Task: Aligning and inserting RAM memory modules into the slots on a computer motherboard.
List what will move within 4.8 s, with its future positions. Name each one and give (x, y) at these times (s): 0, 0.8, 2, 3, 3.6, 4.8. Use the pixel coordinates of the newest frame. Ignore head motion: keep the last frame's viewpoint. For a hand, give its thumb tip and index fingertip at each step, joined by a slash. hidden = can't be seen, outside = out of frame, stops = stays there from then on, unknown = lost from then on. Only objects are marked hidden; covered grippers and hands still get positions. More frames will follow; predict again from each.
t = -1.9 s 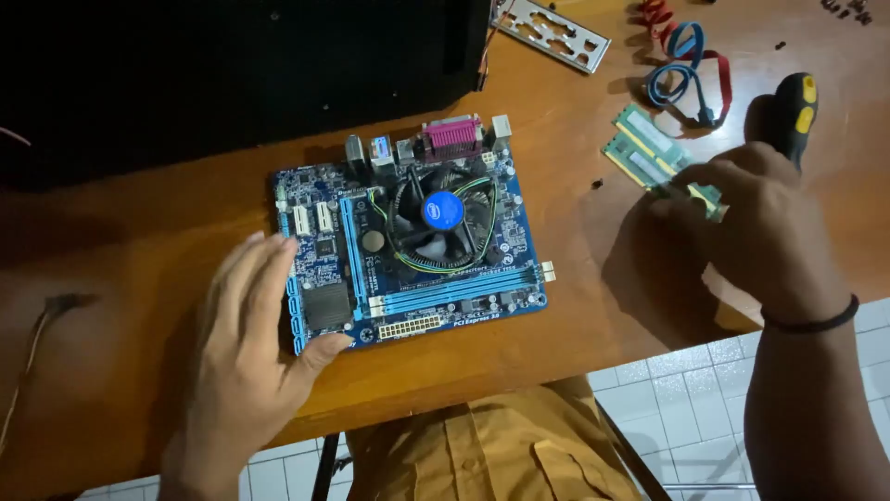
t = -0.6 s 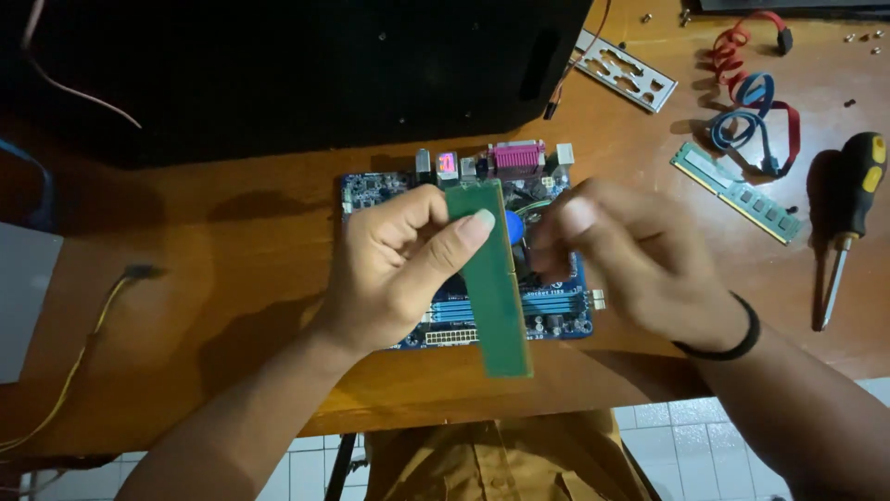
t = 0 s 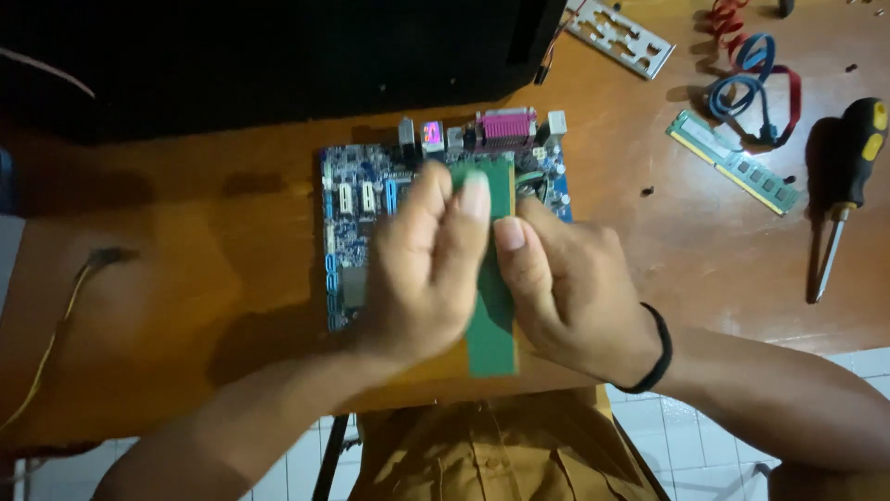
green RAM stick: (489, 267) (404, 173) (527, 249) (494, 214) (526, 249) (508, 269)
left hand: (481, 203)/(470, 243) (362, 178)/(369, 161) (510, 271)/(503, 296) (462, 224)/(450, 238) (439, 278)/(440, 266) (430, 285)/(430, 277)
right hand: (511, 232)/(531, 272) (691, 137)/(683, 170) (572, 191)/(563, 245) (711, 124)/(629, 144) (628, 237)/(629, 225) (601, 270)/(600, 263)

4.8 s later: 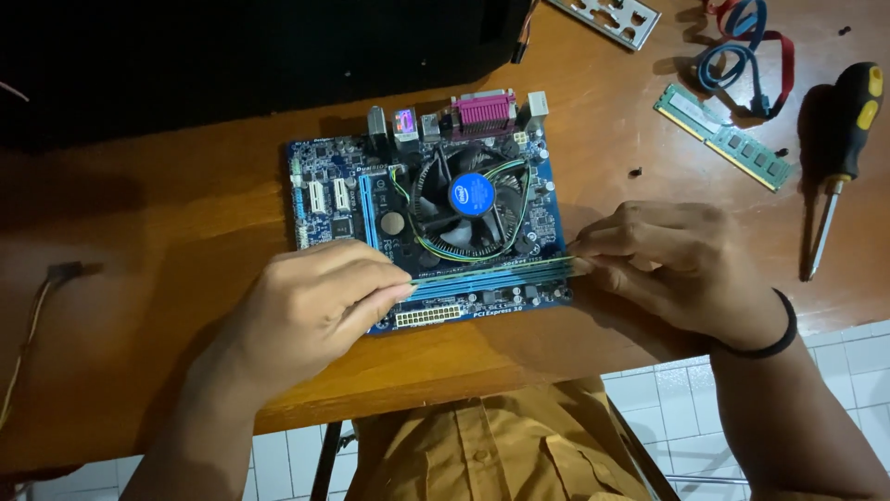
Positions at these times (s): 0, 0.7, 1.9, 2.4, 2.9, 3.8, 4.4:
left hand: (407, 294)/(407, 286) (407, 294)/(409, 285) (409, 293)/(411, 285) (410, 293)/(413, 285) (408, 291)/(411, 286) (432, 320)/(425, 276) (449, 333)/(435, 273)
right hand: (587, 268)/(586, 260) (586, 271)/(584, 258) (584, 275)/(586, 258) (580, 272)/(579, 261) (575, 273)/(572, 263) (564, 293)/(553, 265) (530, 319)/(540, 255)

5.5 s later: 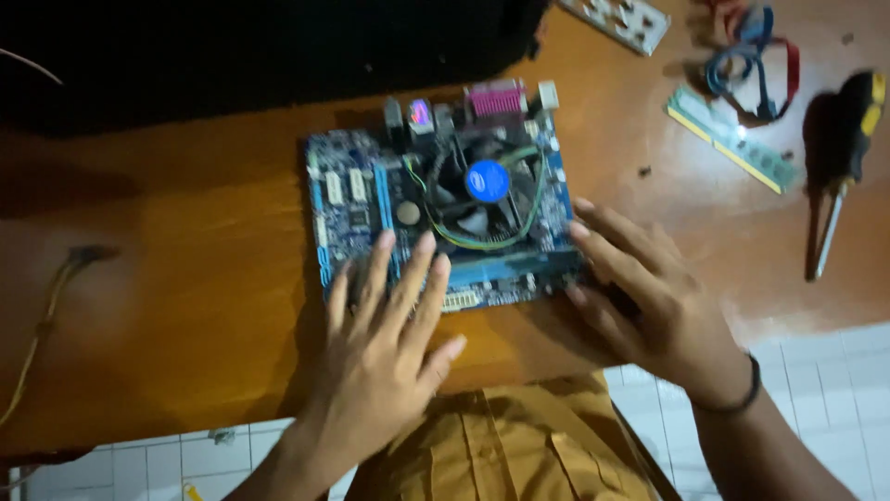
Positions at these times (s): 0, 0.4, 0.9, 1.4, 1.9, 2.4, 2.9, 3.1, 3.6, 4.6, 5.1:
blue motherboard with CPU fan: (442, 216) (442, 216) (442, 216) (441, 213) (429, 215) (436, 217) (470, 212) stops
green RAM stick: (501, 262) (501, 262) (501, 262) (501, 262) (501, 262) (501, 262) (501, 262) (546, 238) (544, 240) (551, 235) (552, 236)
left hand: (465, 343)/(443, 259) (459, 317)/(443, 256) (486, 295)/(478, 238) (487, 293)/(487, 241) (441, 308)/(453, 251) (433, 317)/(425, 251) (493, 354)/(492, 272) (476, 309)/(459, 220) (448, 272)/(452, 199) (513, 311)/(497, 239) (500, 308)/(499, 248)
right hand: (574, 293)/(575, 226) (576, 277)/(564, 245) (557, 248)/(538, 213) (552, 258)/(539, 227) (554, 187)/(537, 140) (528, 173)/(513, 148) (578, 103)/(582, 81) (558, 254)/(544, 229) (543, 252)/(540, 231) (530, 281)/(528, 239) (521, 293)/(528, 243)

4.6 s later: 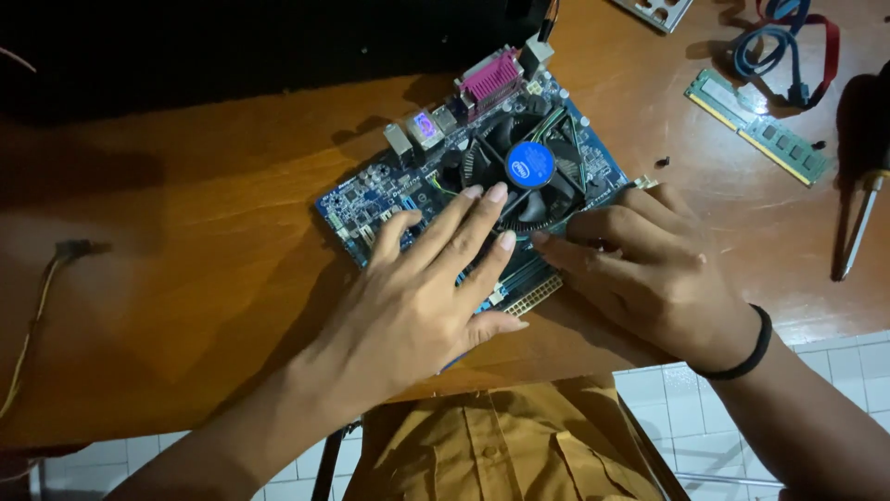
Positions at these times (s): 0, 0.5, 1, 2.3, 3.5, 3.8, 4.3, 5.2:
green RAM stick: (563, 237) (565, 238) (564, 234) (545, 236) (531, 238) stops
left hand: (521, 317)/(505, 240) (507, 313)/(508, 250) (498, 308)/(494, 239) (481, 289)/(476, 222) (435, 210)/(452, 168) (430, 163)/(448, 171) (428, 171)/(444, 163) (473, 303)/(467, 260)
right hand: (540, 286)/(540, 242) (530, 298)/(539, 246) (528, 297)/(540, 243) (639, 220)/(628, 201) (636, 219)/(623, 202) (632, 226)/(622, 200) (628, 225)/(624, 204) (635, 216)/(615, 196)

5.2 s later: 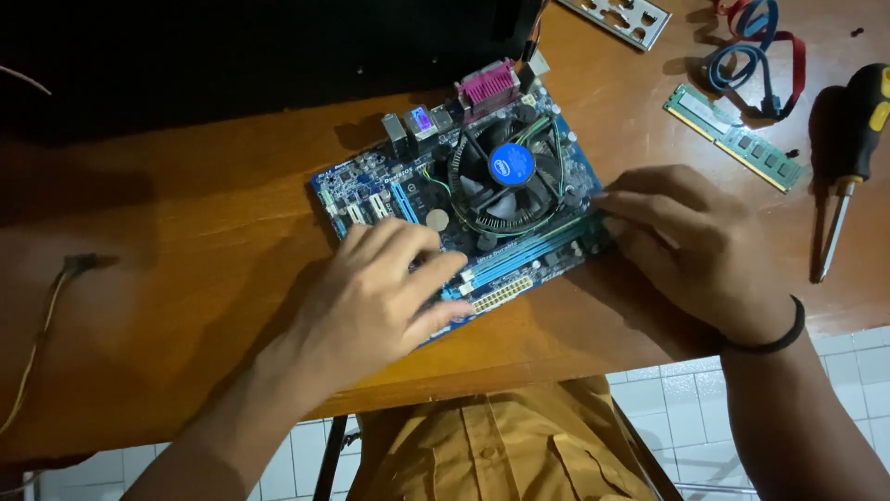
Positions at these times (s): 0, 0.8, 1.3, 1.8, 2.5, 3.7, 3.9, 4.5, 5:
blue motherboard with CPU fan: (466, 209) (453, 220) stops
green RAM stick: (733, 138) (733, 138) (733, 138) (728, 136) (726, 156) (511, 246) (522, 243) (511, 265) (512, 264)
left hand: (467, 305)/(461, 264) (482, 317)/(464, 259) (463, 318)/(459, 265) (414, 258)/(412, 203) (400, 223)/(400, 203) (419, 261)/(424, 253) (419, 270)/(423, 246) (439, 285)/(430, 284) (440, 282)/(429, 281)
right hand: (617, 219)/(597, 201) (600, 292)/(591, 228) (731, 185)/(742, 131) (756, 150)/(763, 131) (716, 176)/(755, 154) (584, 257)/(591, 225) (596, 247)/(597, 221) (600, 253)/(602, 250) (596, 247)/(595, 243)

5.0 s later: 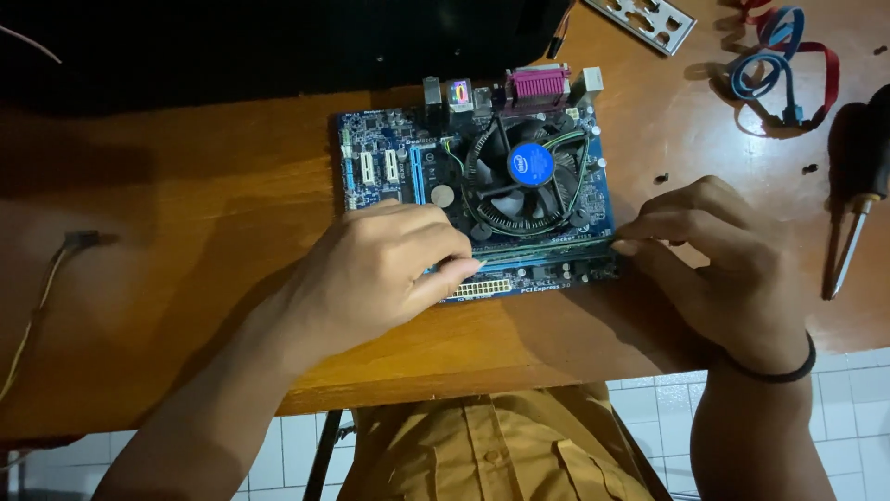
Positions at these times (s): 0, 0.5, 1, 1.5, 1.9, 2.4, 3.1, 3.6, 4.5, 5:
left hand: (472, 266)/(461, 265) (473, 265)/(459, 264) (470, 263)/(456, 268) (468, 260)/(457, 265) (470, 262)/(454, 269) (471, 267)/(455, 271) (467, 266)/(441, 277) (519, 369)/(474, 253) (494, 315)/(482, 249) (522, 351)/(504, 252)
right hand: (625, 239)/(625, 234) (621, 240)/(626, 235) (624, 246)/(624, 239) (627, 244)/(625, 240) (626, 247)/(628, 240) (627, 246)/(623, 244) (622, 249)/(617, 248) (602, 310)/(637, 229) (605, 301)/(598, 239) (583, 311)/(607, 237)

